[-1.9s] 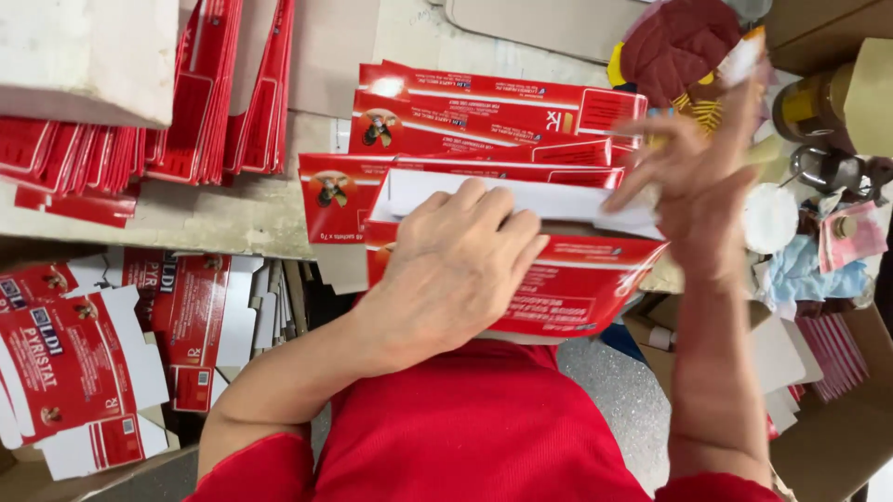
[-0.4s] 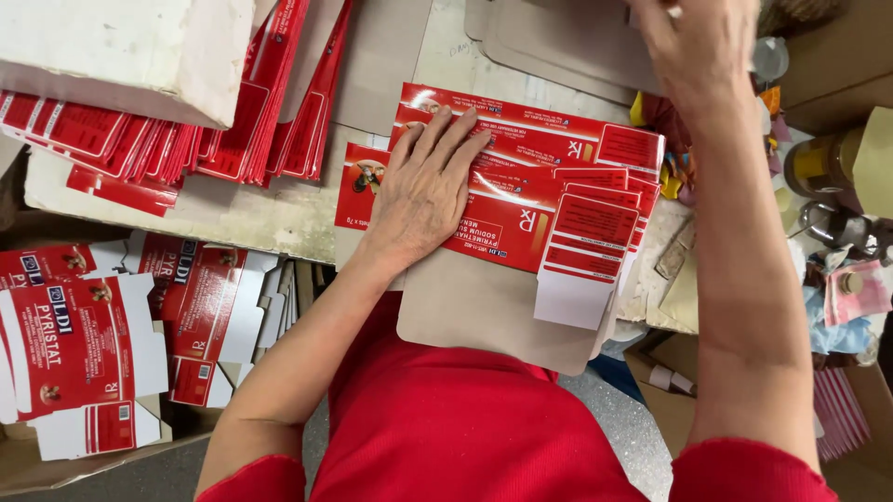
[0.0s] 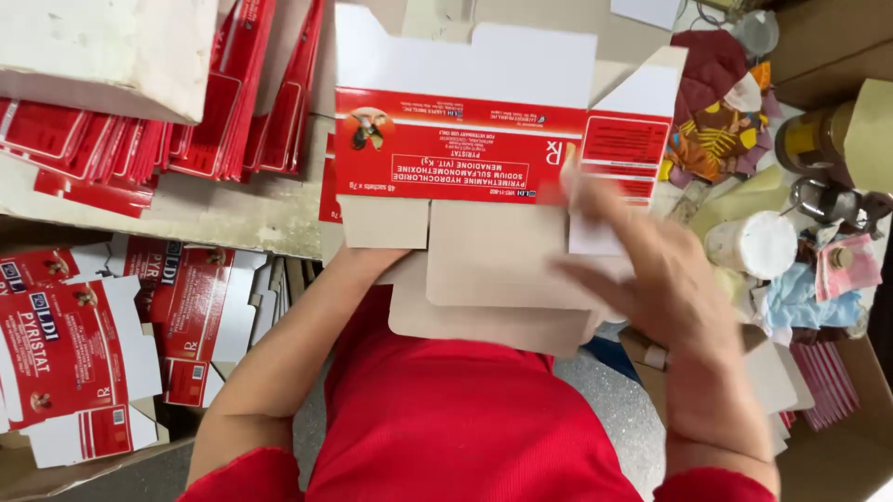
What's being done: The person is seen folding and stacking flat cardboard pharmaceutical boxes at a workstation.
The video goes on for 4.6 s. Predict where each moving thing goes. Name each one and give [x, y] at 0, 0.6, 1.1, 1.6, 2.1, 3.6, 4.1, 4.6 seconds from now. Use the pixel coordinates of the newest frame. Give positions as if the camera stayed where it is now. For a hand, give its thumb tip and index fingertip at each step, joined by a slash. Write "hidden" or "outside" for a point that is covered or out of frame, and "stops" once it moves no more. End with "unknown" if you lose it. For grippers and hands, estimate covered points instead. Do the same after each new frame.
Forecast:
red and white carton: [502, 165] [482, 214] [521, 228] [514, 227] [494, 216] [521, 224] [510, 225] [504, 222]
left hand: [437, 207]/[432, 174] [327, 117]/[384, 88] [407, 133]/[414, 174] [376, 189]/[363, 141] [364, 150]/[383, 127] [466, 211]/[424, 140] [467, 207]/[414, 173] [470, 199]/[498, 138]
right hand: [555, 268]/[580, 174] [582, 156]/[672, 72] [703, 188]/[783, 163] [691, 196]/[769, 161] [619, 185]/[683, 138] [700, 182]/[689, 180] [472, 147]/[417, 118] [621, 180]/[709, 138]

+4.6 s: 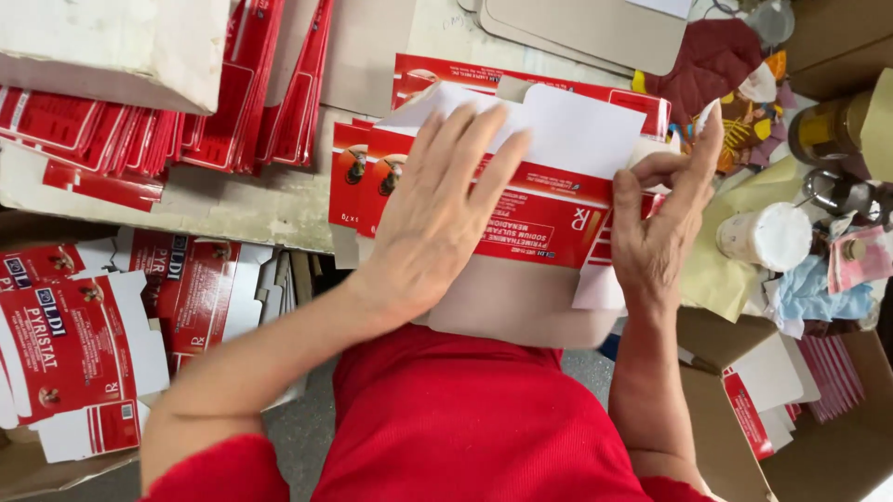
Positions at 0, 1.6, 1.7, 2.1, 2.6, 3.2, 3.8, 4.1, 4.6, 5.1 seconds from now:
red and white carton: [513, 212] [569, 255] [540, 251] [498, 234] [505, 226] [505, 226] hidden hidden hidden hidden
red and white carton: [586, 28] [586, 28] [586, 28] [586, 28] [557, 7] [570, 16] [501, 171] [501, 189] [521, 199] [545, 214]
left hand: [477, 190]/[507, 127] [597, 243]/[575, 230] [558, 228]/[537, 222] [492, 169]/[516, 120] [483, 159]/[490, 110] [481, 157]/[489, 109] [427, 178]/[412, 145] [399, 162]/[365, 110] [355, 125]/[392, 91] [397, 141]/[425, 169]
right hand: [630, 170]/[721, 124] [733, 202]/[754, 85] [762, 189]/[756, 102] [612, 150]/[640, 97] [530, 48]/outside [622, 12]/[626, 4] [508, 223]/[567, 145] [547, 202]/[606, 123] [673, 118]/[758, 48] [704, 165]/[747, 125]

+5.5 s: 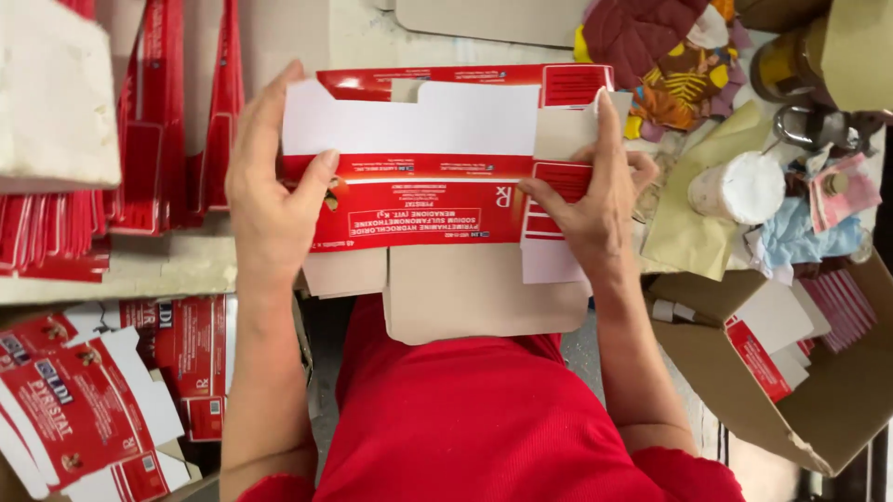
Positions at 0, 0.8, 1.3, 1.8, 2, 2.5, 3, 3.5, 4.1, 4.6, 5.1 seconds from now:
red and white carton: [453, 206] [480, 203] [481, 198] [467, 202] [462, 204] [455, 202] [438, 214] [370, 252] [380, 272] [430, 278] [463, 258]
left hand: [333, 153]/[294, 77] [436, 212]/[347, 128] [438, 211]/[357, 128] [432, 215]/[349, 133] [433, 213]/[349, 136] [429, 207]/[347, 169] [429, 201]/[348, 172] [413, 198]/[408, 141] [455, 169]/[430, 133] [526, 267]/[499, 274] [524, 233]/[493, 225]
right hand: [521, 188]/[615, 100] [736, 193]/[723, 177] [761, 229]/[742, 203] [628, 145]/[609, 112] [645, 140]/[622, 120] [608, 108]/[591, 88] [392, 153]/[337, 137] [574, 151]/[658, 93] [509, 235]/[548, 108] [513, 160]/[473, 6] [601, 171]/[591, 37]

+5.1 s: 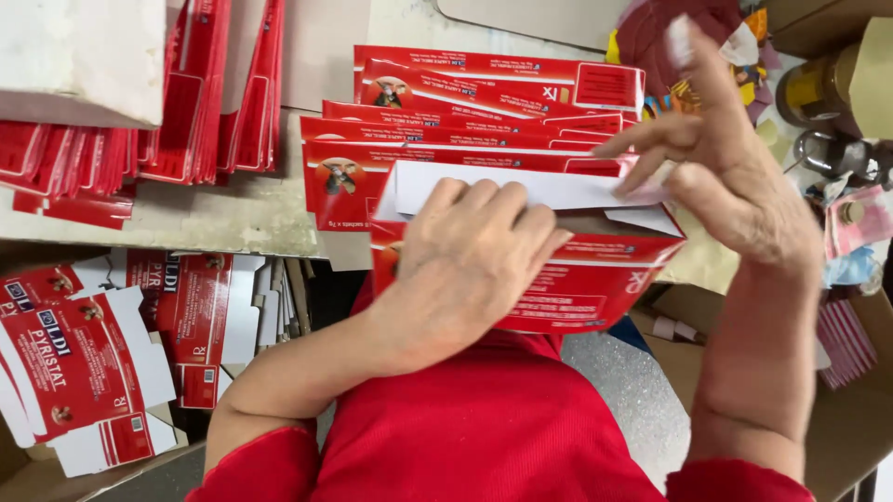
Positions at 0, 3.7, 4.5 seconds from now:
stack of folded red cartons: [474, 125] [404, 180] [489, 137]
left hand: [559, 244]/[530, 234] [299, 268]/[84, 50] [203, 183]/[177, 112]

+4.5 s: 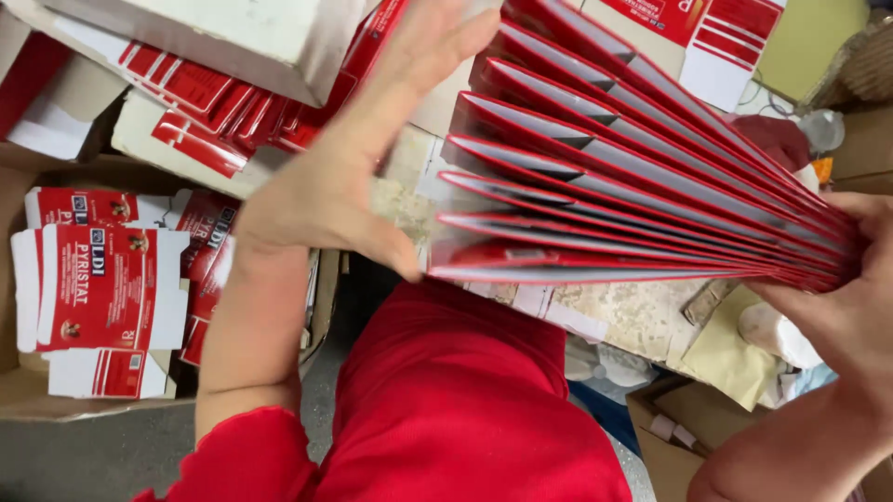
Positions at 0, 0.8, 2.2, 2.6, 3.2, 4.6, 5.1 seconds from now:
stack of folded red cartons: [642, 188] [621, 201] hidden [676, 201] [667, 246] [669, 204] [676, 220]
multicolored cloth pad: [774, 144] [774, 144] [571, 210] [314, 86] [654, 141] [472, 120] [472, 120]
left hand: [475, 145]/[477, 88] [552, 94]/[541, 36] [550, 164]/[527, 165] [238, 87]/[241, 72] [642, 167]/[644, 127] [451, 209]/[464, 152] [525, 261]/[499, 179]
right hand: [740, 269]/[816, 211] [717, 270]/outside unknown

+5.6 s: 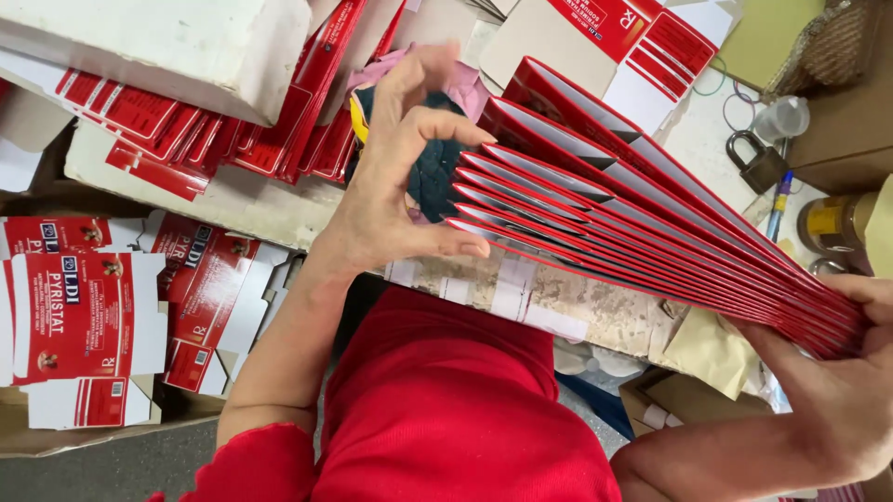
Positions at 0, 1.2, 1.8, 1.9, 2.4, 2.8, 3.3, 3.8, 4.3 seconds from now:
red and white carton: [607, 39] [607, 39] [607, 39] [607, 39] [607, 39] [665, 34] [611, 168] [566, 211] [595, 243]
stack of folded red cartons: [642, 223] [579, 257] [561, 246] [558, 246] [557, 241] [557, 250] [548, 327] stops
left hand: [492, 249]/[483, 131] [418, 235]/[386, 150] [572, 195]/[579, 138] [568, 195]/[566, 149] [565, 200]/[583, 153] [562, 203]/[578, 163] [408, 114]/[461, 87] [418, 122]/[455, 93] [478, 193]/[498, 185]
right hand: [741, 319]/[817, 297] [710, 327]/outside [659, 216]/[741, 139] [683, 181]/[768, 114] [709, 74]/[779, 17] [708, 77]/[807, 15] [772, 251]/[880, 203] [704, 167]/[797, 124] [712, 221]/[768, 194]

